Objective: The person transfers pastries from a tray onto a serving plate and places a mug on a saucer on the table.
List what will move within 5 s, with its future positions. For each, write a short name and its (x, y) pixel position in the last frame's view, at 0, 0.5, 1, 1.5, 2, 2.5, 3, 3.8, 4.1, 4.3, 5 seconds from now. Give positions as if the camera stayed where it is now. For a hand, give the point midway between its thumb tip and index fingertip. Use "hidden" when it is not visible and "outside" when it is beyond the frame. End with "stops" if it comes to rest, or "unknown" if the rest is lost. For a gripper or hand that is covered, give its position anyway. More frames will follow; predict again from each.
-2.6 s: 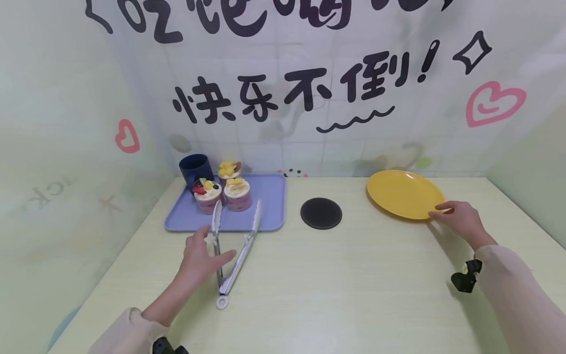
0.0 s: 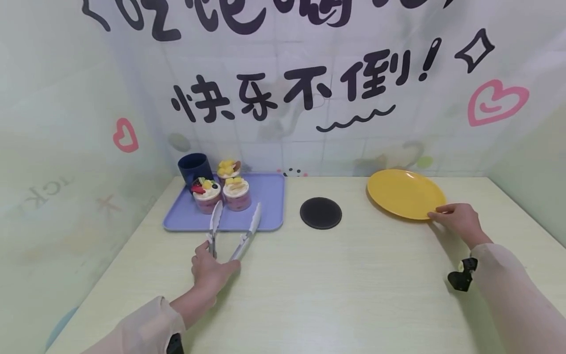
metal tongs with white tips: (227, 250) (224, 249) (221, 249) (218, 250) (214, 246) (209, 244) (210, 241) (218, 233) (220, 230) (221, 227) (219, 224)
left hand: (214, 254) (210, 253) (209, 253) (205, 254) (202, 250) (202, 247) (205, 244) (211, 237) (212, 231) (214, 230) (210, 226)

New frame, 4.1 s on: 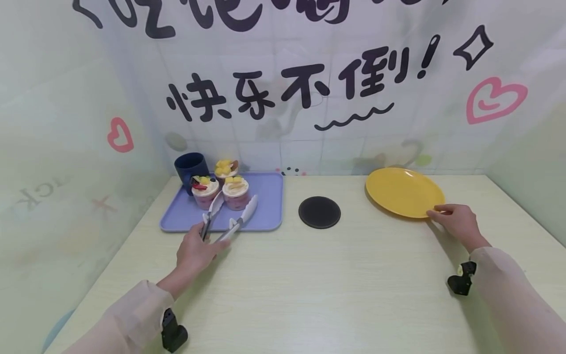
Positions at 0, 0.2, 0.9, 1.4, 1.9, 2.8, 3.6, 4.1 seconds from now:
metal tongs with white tips: (218, 231) (219, 228) (216, 224) (217, 224) (216, 224) (213, 224) (221, 224) (226, 221)
cream cake cup with yellow fruit topping: (236, 193) (236, 193) (236, 192) (236, 191) (236, 192) (235, 194) (244, 194) (251, 192)

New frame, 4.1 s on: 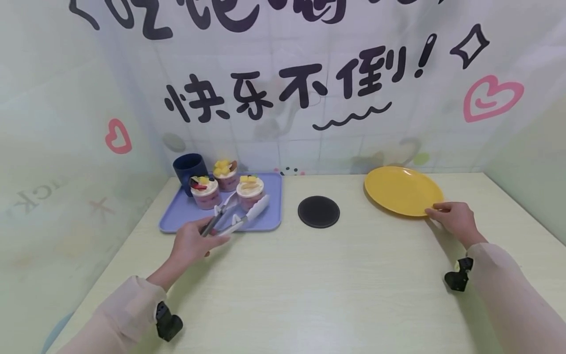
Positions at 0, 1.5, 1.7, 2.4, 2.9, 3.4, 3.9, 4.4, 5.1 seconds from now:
metal tongs with white tips: (225, 221) (256, 213) (261, 214) (276, 212) (282, 210) (290, 212) (299, 210) (307, 211) (318, 211)
cream cake cup with yellow fruit topping: (250, 192) (282, 185) (287, 186) (302, 185) (309, 185) (318, 186) (328, 186) (337, 186) (346, 188)
left hand: (215, 226) (243, 218) (248, 218) (262, 217) (270, 216) (280, 218) (288, 216) (297, 216) (307, 217)

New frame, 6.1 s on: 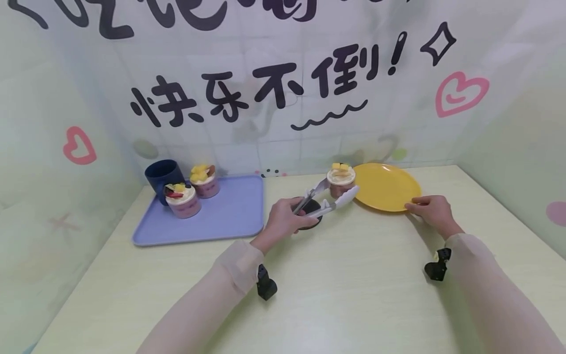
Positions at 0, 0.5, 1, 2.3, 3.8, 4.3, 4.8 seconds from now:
metal tongs with white tips: (316, 204) (322, 198) (329, 196) (339, 191) (346, 189) (349, 189) (352, 187)
cream cake cup with yellow fruit topping: (341, 180) (346, 176) (352, 173) (362, 171) (367, 170) stops
left hand: (305, 210) (312, 207) (318, 205) (329, 201) (337, 195) (340, 196) (343, 196)

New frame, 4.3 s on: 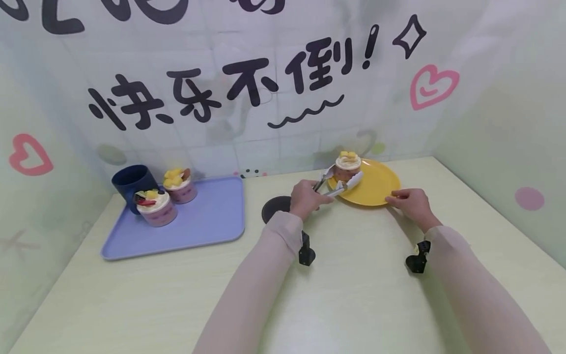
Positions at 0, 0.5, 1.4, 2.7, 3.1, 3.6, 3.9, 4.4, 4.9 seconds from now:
metal tongs with white tips: (329, 186) (332, 183) (339, 180) (343, 176) (341, 177) (337, 179) (336, 179) (331, 180) (323, 182)
cream cake cup with yellow fruit topping: (348, 166) (350, 165) (357, 162) stops
left hand: (320, 193) (323, 193) (331, 185) (332, 182) (330, 183) (328, 187) (326, 187) (320, 190) (312, 192)

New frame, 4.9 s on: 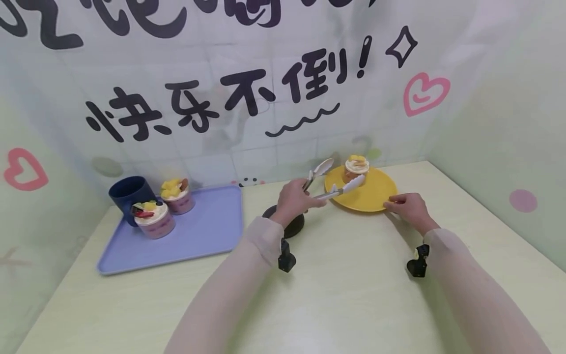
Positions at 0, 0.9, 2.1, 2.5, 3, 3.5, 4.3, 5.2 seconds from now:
metal tongs with white tips: (321, 188) (311, 196) (279, 218) (260, 224) (242, 231) (230, 240) (193, 259) (169, 268)
left hand: (310, 198) (299, 206) (267, 220) (248, 227) (231, 233) (219, 242) (182, 259) (158, 270)

